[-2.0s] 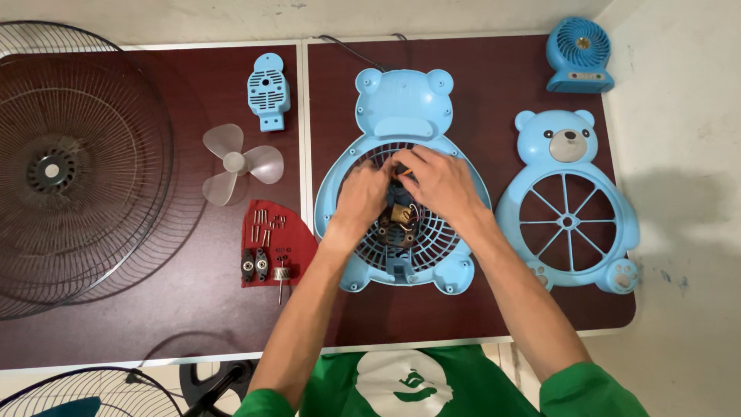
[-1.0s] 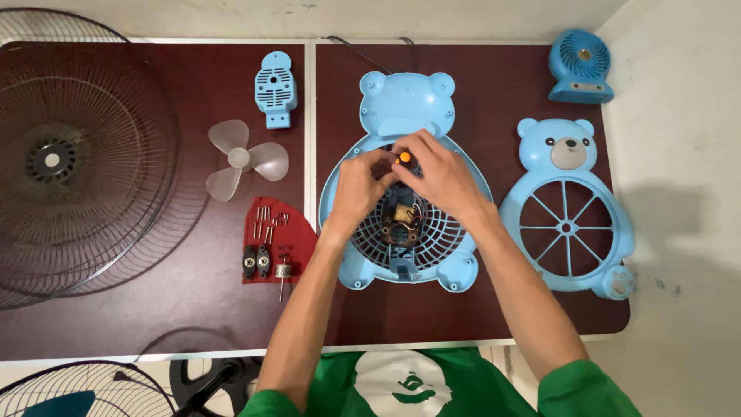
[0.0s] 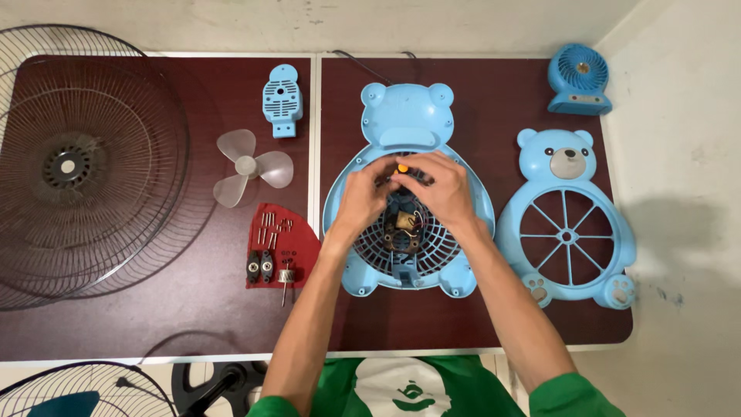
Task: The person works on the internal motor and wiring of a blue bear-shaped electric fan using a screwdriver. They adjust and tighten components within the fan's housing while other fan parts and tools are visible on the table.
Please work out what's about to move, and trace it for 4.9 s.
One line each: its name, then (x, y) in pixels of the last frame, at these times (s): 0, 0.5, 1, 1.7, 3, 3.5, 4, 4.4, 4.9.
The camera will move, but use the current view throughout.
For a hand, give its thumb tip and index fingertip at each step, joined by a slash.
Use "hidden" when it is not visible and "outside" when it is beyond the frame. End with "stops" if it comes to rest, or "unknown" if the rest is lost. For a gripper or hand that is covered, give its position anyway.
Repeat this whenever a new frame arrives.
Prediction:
left hand: (399, 181)/(401, 157) (393, 179)/(400, 161) (390, 181)/(393, 164) (389, 182)/(396, 159) (396, 184)/(394, 169) stops

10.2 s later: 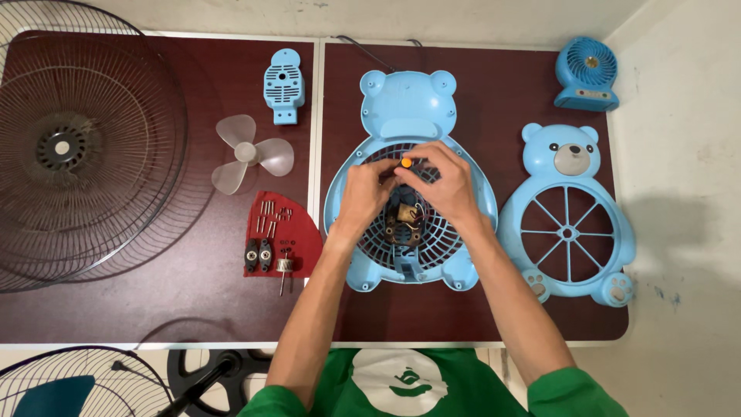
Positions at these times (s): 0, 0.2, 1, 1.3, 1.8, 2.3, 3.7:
orange and black screwdriver: (405, 164) (402, 166) (403, 163) (404, 164) (405, 164) (426, 159) (432, 164)
left hand: (404, 176)/(402, 159) (401, 178)/(400, 161) (400, 176)/(399, 157) (399, 177)/(397, 163) (402, 178)/(400, 158) (420, 176)/(420, 157) (429, 177)/(426, 161)
right hand: (399, 172)/(407, 155) (403, 169)/(403, 155) (403, 169)/(403, 149) (398, 170)/(406, 155) (402, 172)/(403, 150) (418, 162)/(426, 147) (425, 167)/(427, 149)

